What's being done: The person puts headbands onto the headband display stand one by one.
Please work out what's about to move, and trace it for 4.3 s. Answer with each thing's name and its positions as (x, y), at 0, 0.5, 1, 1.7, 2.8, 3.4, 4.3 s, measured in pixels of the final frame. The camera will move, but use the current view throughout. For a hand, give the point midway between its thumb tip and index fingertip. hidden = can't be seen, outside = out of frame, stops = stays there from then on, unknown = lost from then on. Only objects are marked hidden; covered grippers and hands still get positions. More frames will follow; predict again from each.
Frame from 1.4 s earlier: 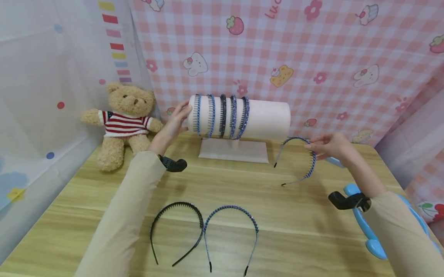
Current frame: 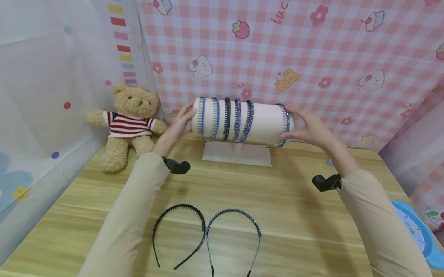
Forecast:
blue beaded headband: (287, 125) (274, 123) (264, 121) stops
blue beaded headband: (234, 238) (234, 238) (234, 238) (234, 238) (255, 221) (291, 184) (297, 129)
right hand: (279, 122) (268, 124) (257, 122) (259, 135) (260, 193) (298, 165) (295, 122)

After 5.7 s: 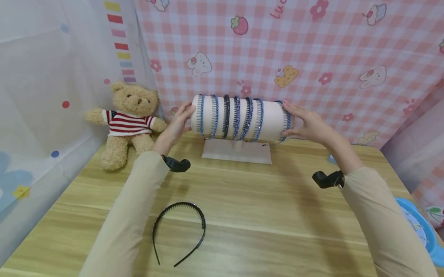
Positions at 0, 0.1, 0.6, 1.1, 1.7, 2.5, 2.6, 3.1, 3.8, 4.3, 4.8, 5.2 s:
blue beaded headband: (287, 122) (286, 121) (274, 120) stops
black toothed headband with dark beads: (179, 230) (179, 230) (179, 230) (179, 230) (179, 230) (240, 194) (252, 187) (295, 166) (303, 127) (294, 123) (293, 123) (286, 122)
right hand: (278, 121) (277, 121) (267, 117) (237, 137) (197, 199) (249, 176) (261, 172) (306, 157) (302, 122) (290, 118) (287, 113) (281, 114)

